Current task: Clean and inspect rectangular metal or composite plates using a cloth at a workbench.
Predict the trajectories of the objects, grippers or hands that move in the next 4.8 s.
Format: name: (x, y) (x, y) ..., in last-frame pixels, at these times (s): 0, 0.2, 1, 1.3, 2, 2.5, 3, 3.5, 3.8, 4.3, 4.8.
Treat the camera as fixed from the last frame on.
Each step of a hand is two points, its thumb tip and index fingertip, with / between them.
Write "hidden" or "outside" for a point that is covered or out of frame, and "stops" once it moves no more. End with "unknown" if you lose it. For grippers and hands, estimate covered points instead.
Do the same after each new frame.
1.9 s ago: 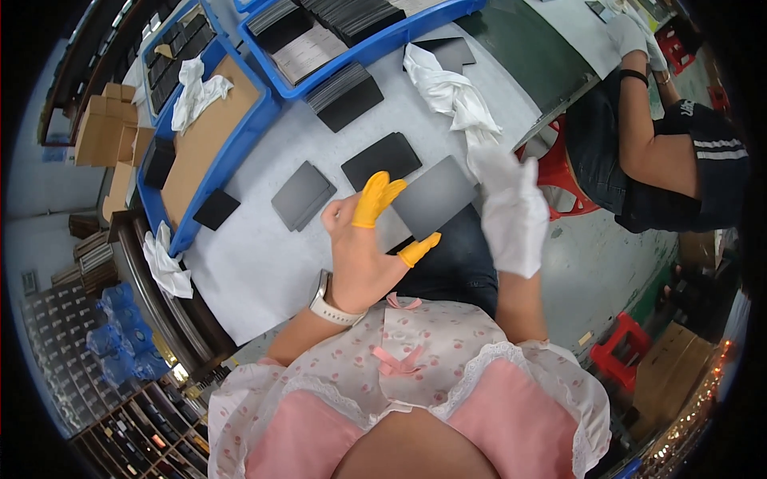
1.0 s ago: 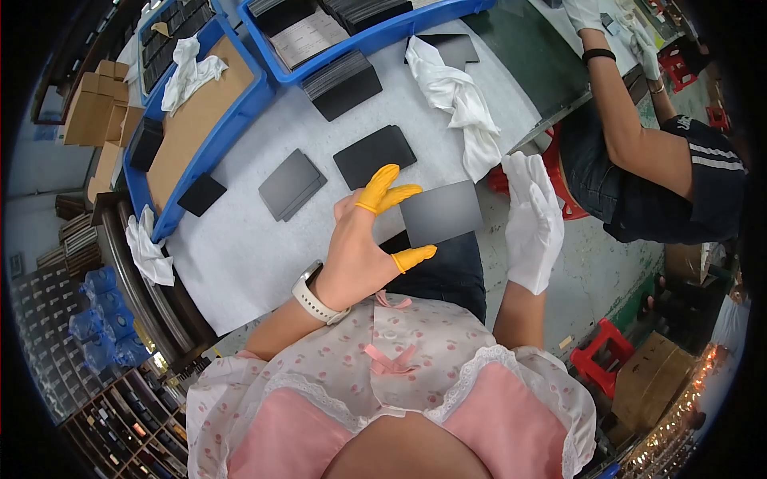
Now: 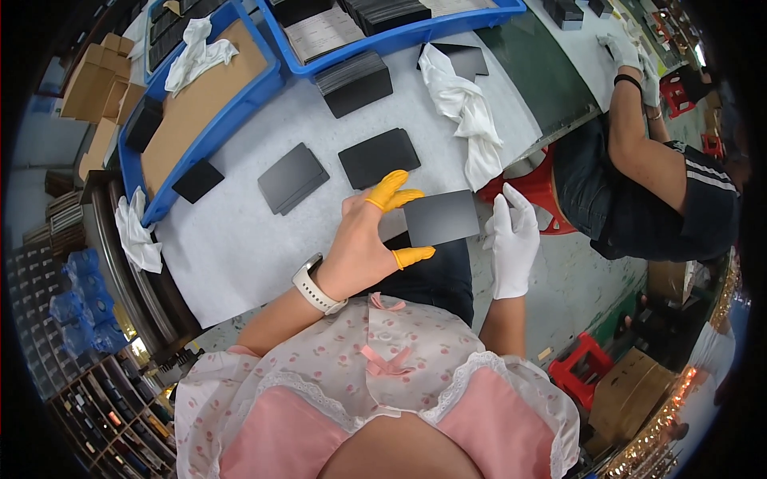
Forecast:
dark rectangular plate: (441, 218) (439, 215) (460, 195) (438, 201) (446, 202) (451, 227) (456, 238) (461, 236) (460, 232) (310, 184) (329, 211)
left hand: (416, 248)/(395, 170) (413, 245)/(391, 167) (421, 251)/(387, 162) (413, 242)/(408, 178) (416, 239)/(408, 173) (425, 252)/(418, 177) (425, 259)/(428, 189) (427, 257)/(418, 185) (426, 255)/(413, 182) (305, 213)/(261, 170) (320, 242)/(265, 183)
right hand: (492, 193)/(496, 180) (488, 196)/(494, 180) (449, 219)/(453, 184) (397, 220)/(400, 197) (406, 212)/(418, 193) (469, 192)/(500, 160) (485, 183)/(482, 172) (523, 189)/(513, 178) (516, 187)/(507, 176) (506, 193)/(505, 175) (490, 185)/(488, 170)

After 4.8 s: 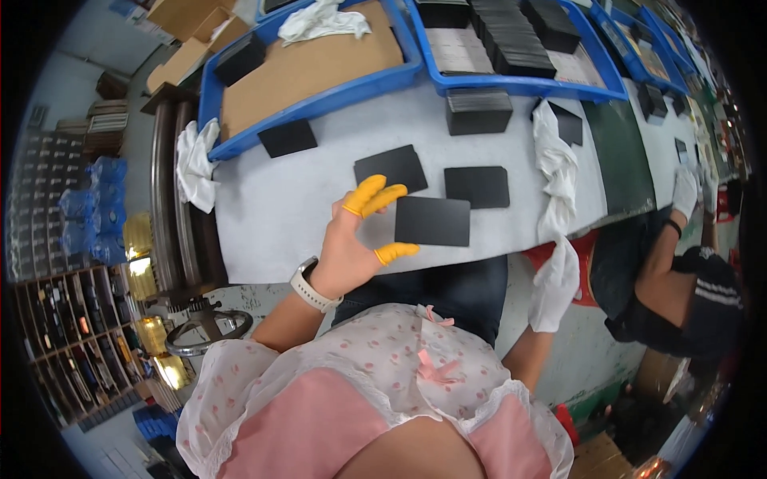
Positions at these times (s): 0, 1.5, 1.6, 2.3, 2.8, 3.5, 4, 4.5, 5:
dark rectangular plate: (433, 222) (407, 188) stops
dark rectangular plate: (476, 187) (476, 187) (476, 187) (492, 226) (524, 269) (521, 265) (526, 254) (502, 270) (512, 270)
left hand: (403, 246)/(372, 173) (393, 209)/(372, 156) (428, 214)/(426, 161) (477, 246)/(485, 194) (490, 286)/(504, 216) (497, 284)/(506, 210) (487, 279)/(513, 219) (480, 286)/(507, 214) (476, 282)/(492, 228)
right hand: (554, 243)/(554, 229) (512, 247)/(516, 226) (505, 244)/(511, 224) (531, 222)/(504, 198) (577, 228)/(580, 220) (534, 267)/(550, 233) (491, 248)/(495, 229) (523, 236)/(548, 220) (540, 231)/(539, 218)

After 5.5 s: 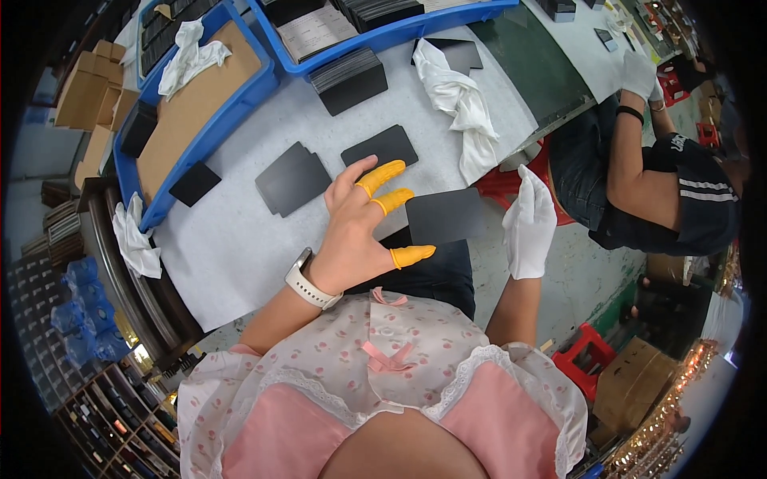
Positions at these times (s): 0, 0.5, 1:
dark rectangular plate: (446, 217) (442, 214) (437, 197)
left hand: (412, 243)/(400, 192) (415, 241)/(400, 186) (414, 238)/(394, 168)
right hand: (518, 173)/(513, 162) (469, 211)/(456, 167) (397, 206)/(398, 184)

